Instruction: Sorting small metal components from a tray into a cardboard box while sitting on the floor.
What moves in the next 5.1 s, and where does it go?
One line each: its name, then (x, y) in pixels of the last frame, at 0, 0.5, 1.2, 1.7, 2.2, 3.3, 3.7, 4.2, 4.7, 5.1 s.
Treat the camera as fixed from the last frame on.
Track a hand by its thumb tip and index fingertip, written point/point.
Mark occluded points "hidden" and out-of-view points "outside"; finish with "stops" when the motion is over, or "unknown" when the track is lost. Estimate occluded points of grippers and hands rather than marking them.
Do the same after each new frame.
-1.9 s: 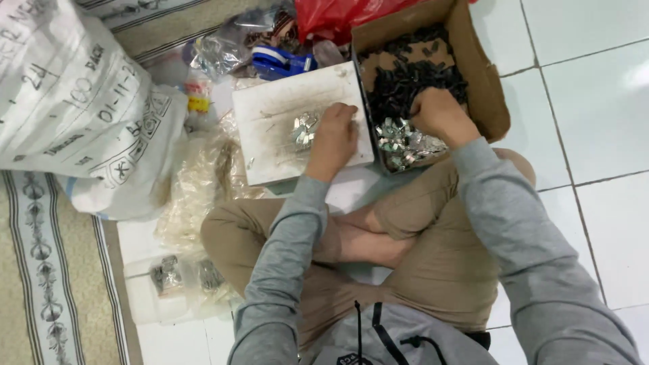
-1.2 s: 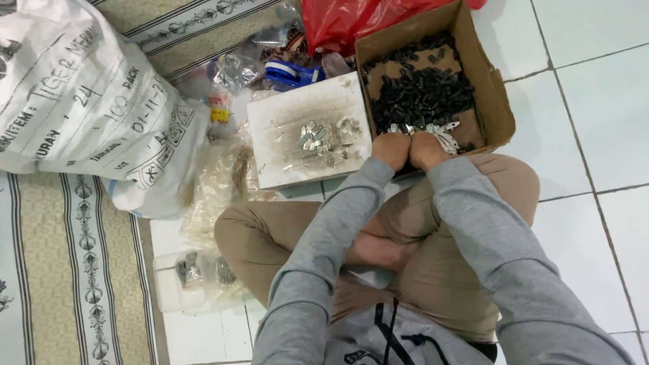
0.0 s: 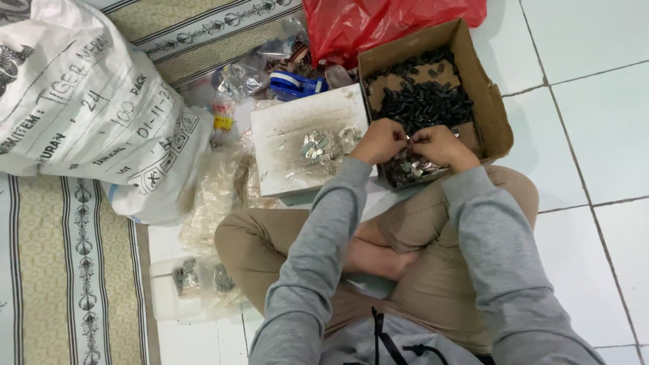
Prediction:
small silver metal pieces: (409, 141) (329, 139) (315, 144) hidden hidden hidden hidden hidden hidden hidden
small silver metal pieces: hidden hidden hidden hidden hidden (409, 139) (346, 138) (317, 140) hidden hidden
left hand: (406, 140)/(405, 140) (323, 141)/(326, 137) (318, 158)/(310, 143) (389, 154)/(392, 143) (401, 137)/(404, 144) (394, 134)/(395, 144) (339, 139)/(342, 134) (308, 142)/(309, 138) (307, 154)/(301, 138) (233, 177)/(230, 172)
right hand: (410, 149)/(409, 144) (331, 143)/(332, 141) (326, 148)/(316, 130) (422, 154)/(423, 150) (417, 146)/(418, 151) (416, 148)/(409, 144) (353, 144)/(351, 133) (321, 140)/(318, 128) (330, 157)/(321, 134) (335, 154)/(327, 135)

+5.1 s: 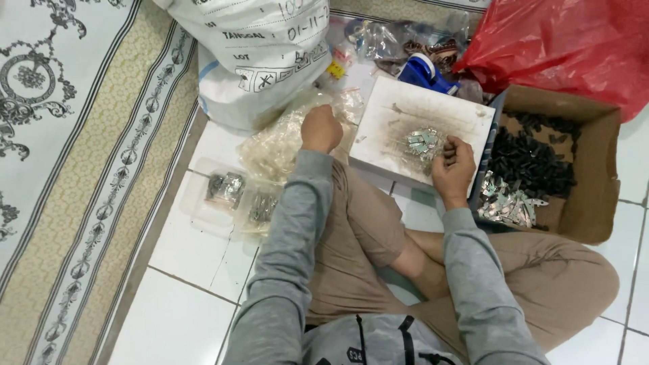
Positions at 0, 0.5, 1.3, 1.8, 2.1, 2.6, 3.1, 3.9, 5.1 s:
small clear plastic bag: hidden hidden (395, 144) (416, 161) (421, 167) (418, 171) (417, 168) (425, 166) (407, 134)
left hand: (331, 123)/(328, 117) (345, 132)/(343, 127) (391, 128)/(393, 130) (416, 158)/(410, 145) (429, 169)/(429, 163) (425, 164)/(426, 164) (420, 156)/(419, 158) (426, 167)/(418, 173) (412, 134)/(413, 115)
right hand: (442, 158)/(448, 137) (445, 157)/(449, 139) (445, 155)/(456, 143) (425, 162)/(427, 163) (423, 162)/(422, 160) (422, 162)/(424, 161) (417, 166)/(422, 155) (423, 173)/(428, 154) (440, 166)/(451, 148)

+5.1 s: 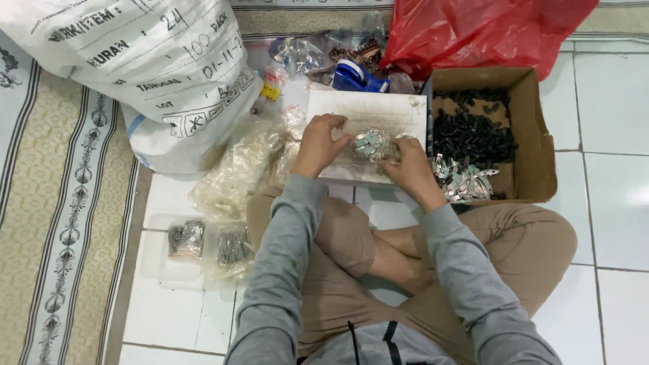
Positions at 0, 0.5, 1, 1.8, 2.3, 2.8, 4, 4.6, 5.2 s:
small clear plastic bag: (345, 140) (354, 139) (358, 139) (365, 135) (359, 130) (363, 129) (349, 131) (356, 133) (359, 133)
left hand: (350, 139)/(346, 121) (352, 146)/(351, 131) (352, 148)/(350, 131) (358, 144)/(359, 123) (360, 141)/(360, 118) (361, 139)/(362, 116) (348, 133)/(342, 116) (355, 137)/(349, 122) (356, 140)/(353, 124)
right hand: (385, 163)/(391, 143) (364, 150)/(363, 130) (371, 144)/(367, 130) (384, 130)/(382, 122) (367, 127)/(367, 121) (377, 125)/(368, 113) (355, 152)/(355, 134) (372, 145)/(366, 137) (379, 137)/(373, 127)

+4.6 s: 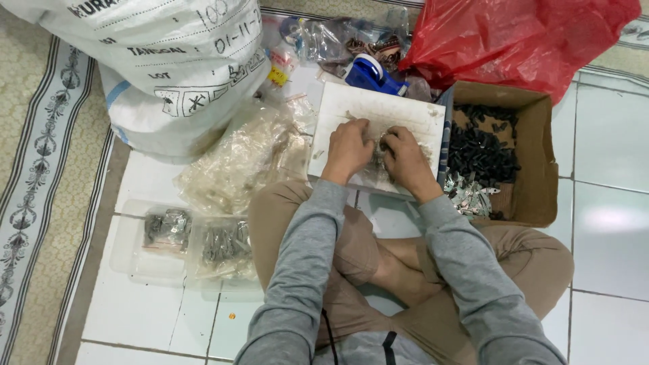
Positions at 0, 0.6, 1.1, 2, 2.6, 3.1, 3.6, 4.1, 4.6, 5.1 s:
right hand: (386, 152)/(380, 142) (394, 144)/(389, 133) (398, 120)/(402, 108) (384, 129)/(397, 103) (392, 123)/(397, 109) (471, 191)/(464, 186) (396, 163)/(419, 142) (399, 154)/(406, 147) (416, 130)/(411, 121) (390, 120)/(388, 106)

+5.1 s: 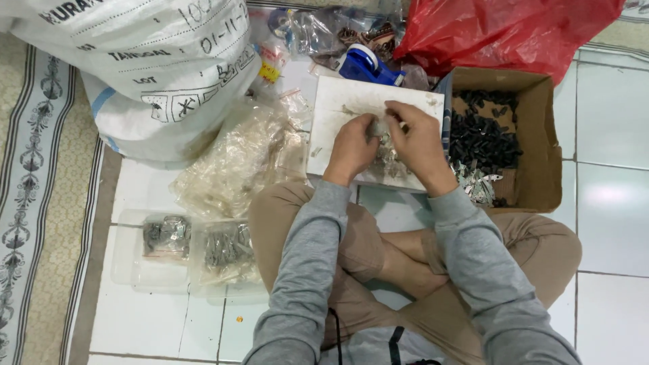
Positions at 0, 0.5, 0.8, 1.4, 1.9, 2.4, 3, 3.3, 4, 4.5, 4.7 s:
left hand: (376, 138)/(375, 119) (375, 136)/(374, 119) (375, 138)/(375, 121) (377, 141)/(378, 125) (378, 139)/(379, 128) (366, 128)/(365, 111) (368, 130)/(367, 116) (369, 133)/(369, 117) (376, 139)/(378, 123) (368, 131)/(370, 114) (366, 132)/(368, 115)
right hand: (390, 117)/(387, 103) (393, 149)/(402, 138) (394, 148)/(401, 140) (392, 132)/(392, 124) (383, 117)/(384, 108) (378, 147)/(396, 116) (381, 140)/(382, 132) (383, 140)/(384, 135) (384, 129)/(382, 125) (383, 143)/(370, 114) (385, 157)/(371, 136)

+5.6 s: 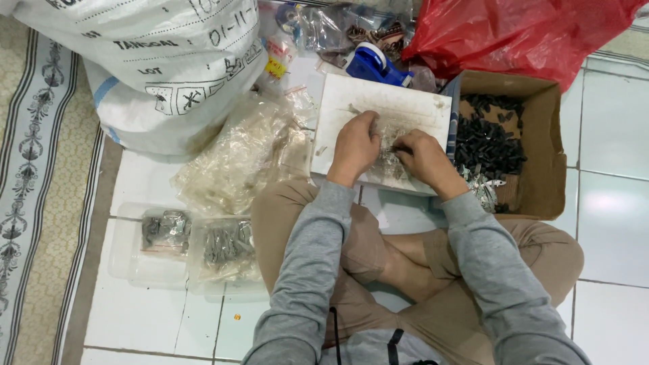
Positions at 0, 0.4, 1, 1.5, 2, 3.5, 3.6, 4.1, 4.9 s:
small clear plastic bag: (383, 134) (385, 132) (391, 133) (392, 135) (393, 137) (394, 136) (391, 137) (389, 135) (395, 151)
left hand: (375, 135)/(378, 116) (375, 135)/(377, 117) (384, 135)/(385, 117) (382, 135)/(384, 118) (380, 136)/(385, 120) (383, 139)/(387, 121) (384, 138)/(387, 122) (383, 138)/(386, 121) (387, 138)/(385, 140)
right hand: (397, 156)/(394, 146) (399, 149)/(400, 146) (401, 113)/(399, 109) (412, 136)/(408, 125) (400, 156)/(400, 148) (411, 128)/(411, 125) (401, 124)/(402, 125) (391, 119)/(389, 115) (413, 132)/(414, 111)

